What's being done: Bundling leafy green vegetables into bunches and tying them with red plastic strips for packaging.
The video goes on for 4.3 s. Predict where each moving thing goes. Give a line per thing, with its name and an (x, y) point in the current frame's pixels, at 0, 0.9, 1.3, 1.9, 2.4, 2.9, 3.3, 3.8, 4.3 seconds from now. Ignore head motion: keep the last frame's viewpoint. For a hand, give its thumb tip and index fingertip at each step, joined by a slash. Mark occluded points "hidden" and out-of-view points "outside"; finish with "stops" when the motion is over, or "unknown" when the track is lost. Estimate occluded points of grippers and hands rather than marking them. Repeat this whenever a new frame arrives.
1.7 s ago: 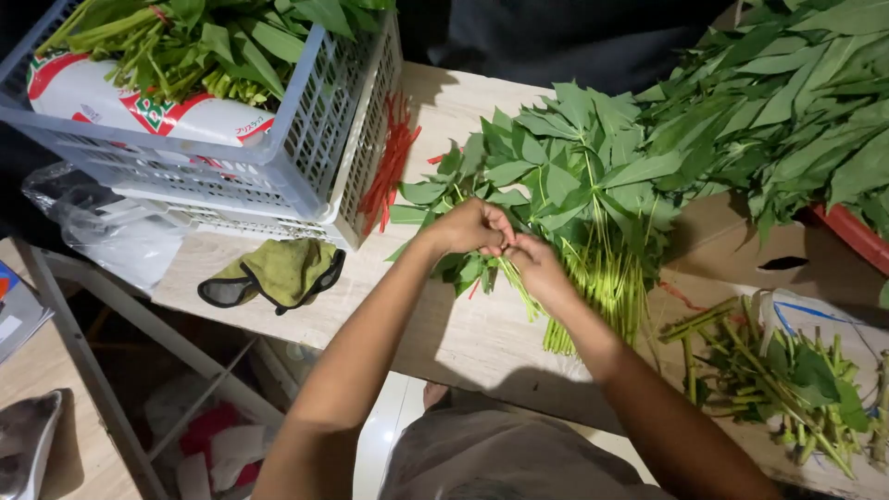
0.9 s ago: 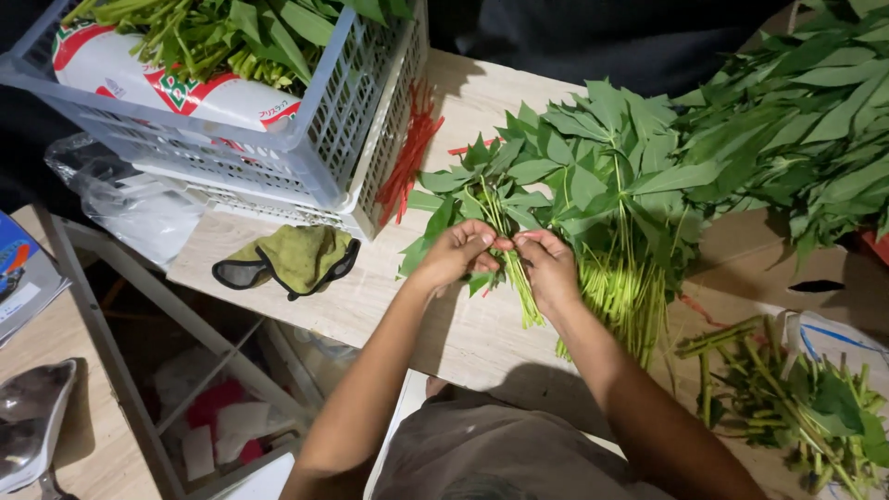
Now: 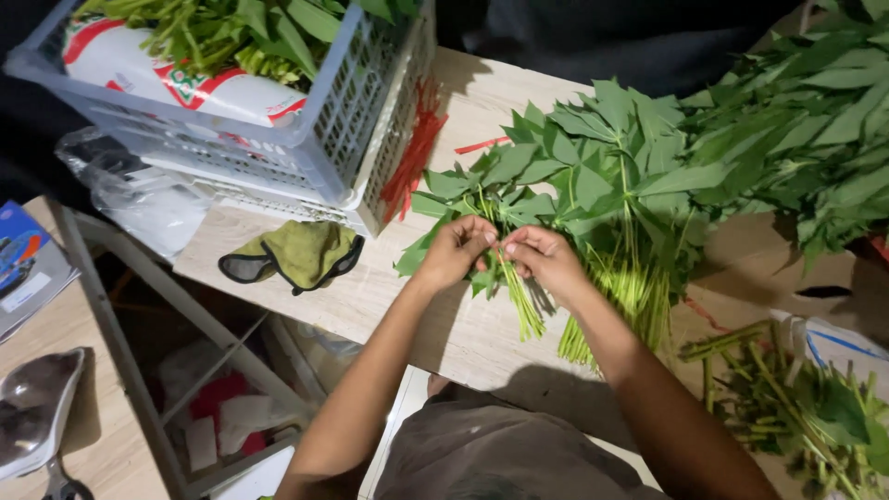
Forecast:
red plastic strip: (497, 247) (487, 261) (488, 260) (495, 257) (489, 258) (485, 263) stops
left hand: (493, 235)/(495, 233) (490, 259)/(490, 255) (486, 258)/(489, 254) (493, 255)/(493, 246) (489, 248)/(493, 241) (482, 272)/(482, 267) (484, 271)/(487, 264) (479, 272)/(485, 267) (473, 270)/(478, 269)
right hand: (510, 247)/(508, 242) (489, 276)/(487, 229) (491, 269)/(494, 242) (501, 258)/(499, 254) (497, 259)/(491, 259) (494, 256)/(489, 259) (493, 257)/(488, 255) (491, 261)/(491, 262) (489, 273)/(487, 259)

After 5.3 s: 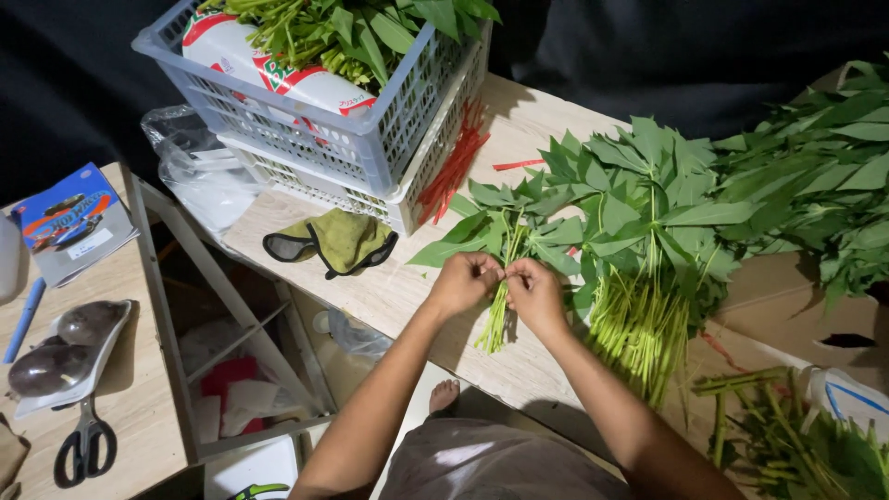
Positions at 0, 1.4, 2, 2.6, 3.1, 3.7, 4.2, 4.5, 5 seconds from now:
small bunch of cassava leaves: (508, 244) (498, 242) (506, 247) (510, 251) (502, 250) (502, 232) (495, 97) outside outside
red plastic strip: (504, 275) (498, 270) (504, 278) (508, 281) (494, 297) (494, 278) (466, 174) outside outside
left hand: (498, 276)/(504, 278) (490, 272)/(492, 272) (494, 280)/(494, 281) (480, 282)/(483, 280) (477, 284)/(467, 285) (494, 295)/(492, 297) (450, 192)/(450, 184) outside outside
right hand: (516, 278)/(510, 275) (509, 280)/(510, 273) (514, 277)/(514, 278) (535, 279)/(536, 280) (522, 276)/(526, 283) (507, 261)/(509, 267) (515, 100)/(504, 112) outside outside

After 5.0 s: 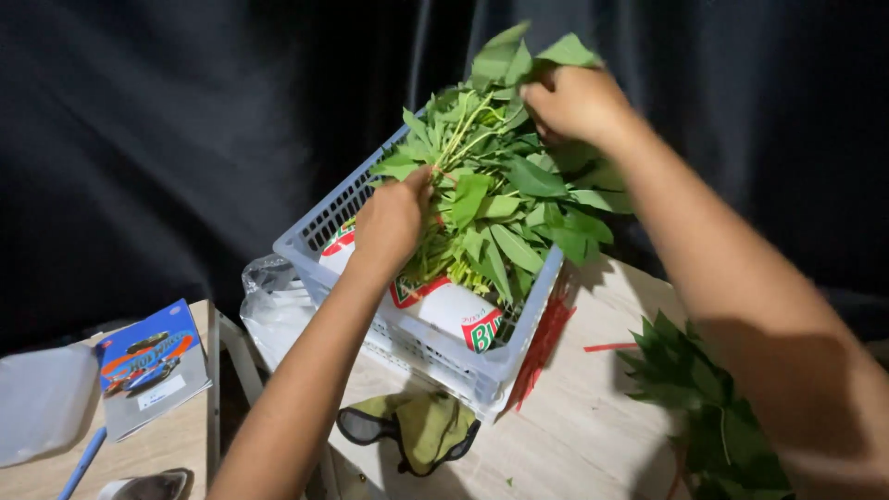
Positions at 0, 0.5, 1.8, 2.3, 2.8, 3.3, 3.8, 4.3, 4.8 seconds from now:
small bunch of cassava leaves: (486, 118) (480, 140) (571, 212) stops
red plastic strip: (436, 169) hidden (460, 179) stops
red plastic strip: (676, 482) (676, 482) outside outside outside outside outside stops
left hand: (426, 185)/(431, 170) (427, 207)/(425, 201) outside/(642, 484) (622, 485)/(633, 485) (604, 490)/(609, 488) (611, 455)/(603, 441) outside outside outside
right hand: (523, 86)/(543, 131) (469, 164)/(478, 139) (666, 436)/(661, 441) (635, 457)/(629, 451) (673, 454)/(662, 457) (720, 496)/(711, 492) outside outside outside

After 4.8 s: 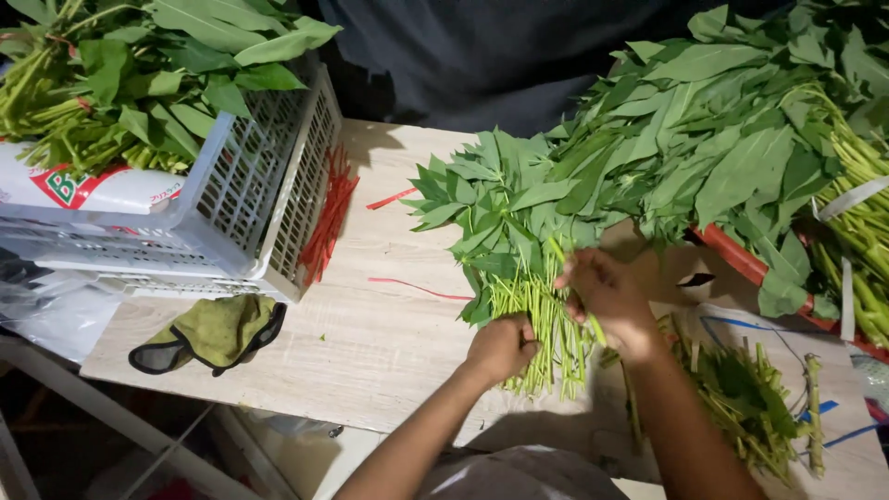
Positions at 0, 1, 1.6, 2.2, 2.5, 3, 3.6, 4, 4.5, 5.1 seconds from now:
handful of leafy cassava sprigs: (561, 257) (539, 183) (517, 88) (477, 133) (469, 158) (458, 171) (461, 178) (480, 179) (487, 185) (481, 192)
thick green stalk: (589, 317) (503, 204) (406, 15) (457, 61) (469, 104) (473, 121) (469, 132) (518, 113) (534, 120) (553, 99)
left hand: (539, 352)/(530, 348) (519, 207)/(523, 189) (387, 32)/outside (456, 83)/(461, 86) (477, 122)/(477, 158) (469, 126)/(465, 172) (463, 147)/(456, 162) (508, 133)/(510, 119) (516, 130)/(508, 135) (520, 129)/(522, 113)
right hand: (574, 265)/(569, 267) (530, 311)/(539, 268) (577, 332)/(583, 308) (586, 159)/(563, 152) (485, 130)/(473, 96) (483, 129)/(467, 114) (484, 136)/(468, 122) (524, 115)/(503, 89) (535, 129)/(520, 114) (547, 108)/(546, 99)

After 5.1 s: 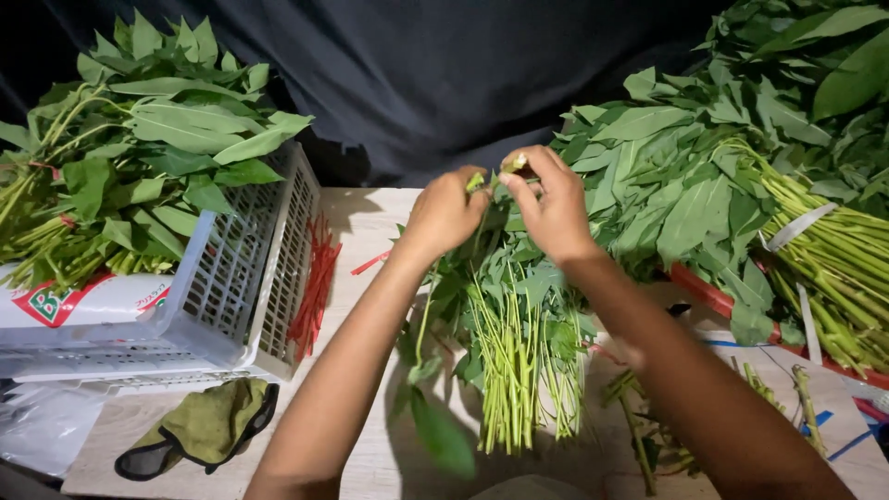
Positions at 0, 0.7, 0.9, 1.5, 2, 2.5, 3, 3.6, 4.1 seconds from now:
handful of leafy cassava sprigs: (458, 250) (463, 249) (465, 255) (466, 265) (426, 227) (473, 253) (463, 279) (524, 299) (510, 280)
thick green stalk: (511, 165) (527, 158) (517, 169) (534, 203) (645, 366) hidden hidden hidden hidden
thick green stalk: hidden hidden hidden hidden hidden hidden hidden (623, 321) (588, 210)
left hand: (485, 192)/(486, 176) (491, 181)/(476, 179) (488, 184)/(484, 189) (451, 135)/(467, 156) (325, 28)/(341, 63) (447, 53)/(412, 126) (448, 102)/(404, 177) (583, 189)/(544, 234) (583, 203)/(585, 198)
right hand: (507, 173)/(505, 165) (535, 159)/(539, 150) (520, 174)/(521, 162) (535, 216)/(533, 205) (644, 411)/(633, 386) (661, 412)/(672, 386) (553, 401)/(558, 412) (620, 298)/(610, 310) (613, 187)/(600, 191)

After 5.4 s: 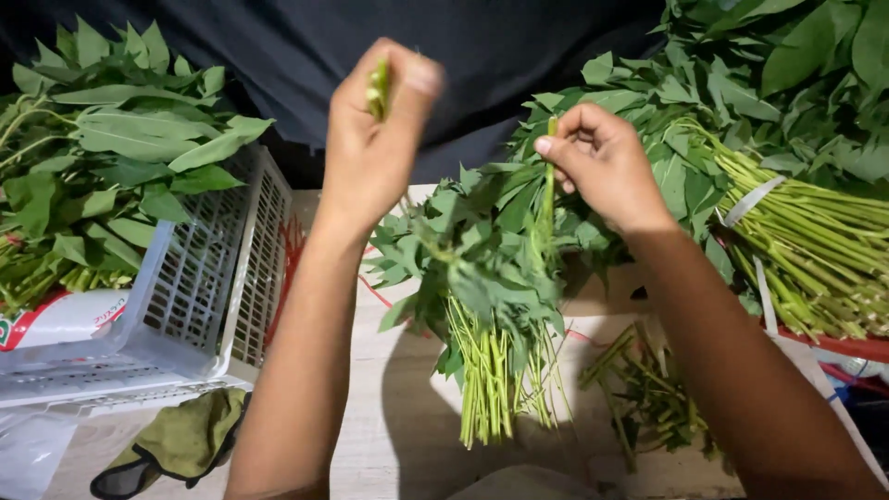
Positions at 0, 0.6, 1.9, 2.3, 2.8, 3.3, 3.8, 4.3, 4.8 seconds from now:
handful of leafy cassava sprigs: (438, 243) (457, 253) (463, 264) (469, 271) (470, 268) (470, 275) (476, 266) (442, 179) (367, 158)
thick green stalk: (550, 164) (500, 135) (521, 128) (508, 138) (522, 127) (530, 120) (519, 139) (574, 183) (659, 368)
left hand: (425, 66)/(426, 96) (518, 179)/(489, 166) (507, 188)/(499, 192) (504, 185)/(494, 192) (497, 189)/(498, 188) (494, 191)/(493, 202) (491, 191)/(517, 182) (369, 26)/(395, 47) outside
right hand: (541, 145)/(557, 149) (508, 161)/(511, 155) (513, 171)/(512, 163) (510, 172)/(511, 164) (505, 164)/(502, 158) (511, 155)/(521, 160) (517, 144)/(520, 157) (567, 197)/(561, 199) (658, 384)/(666, 394)

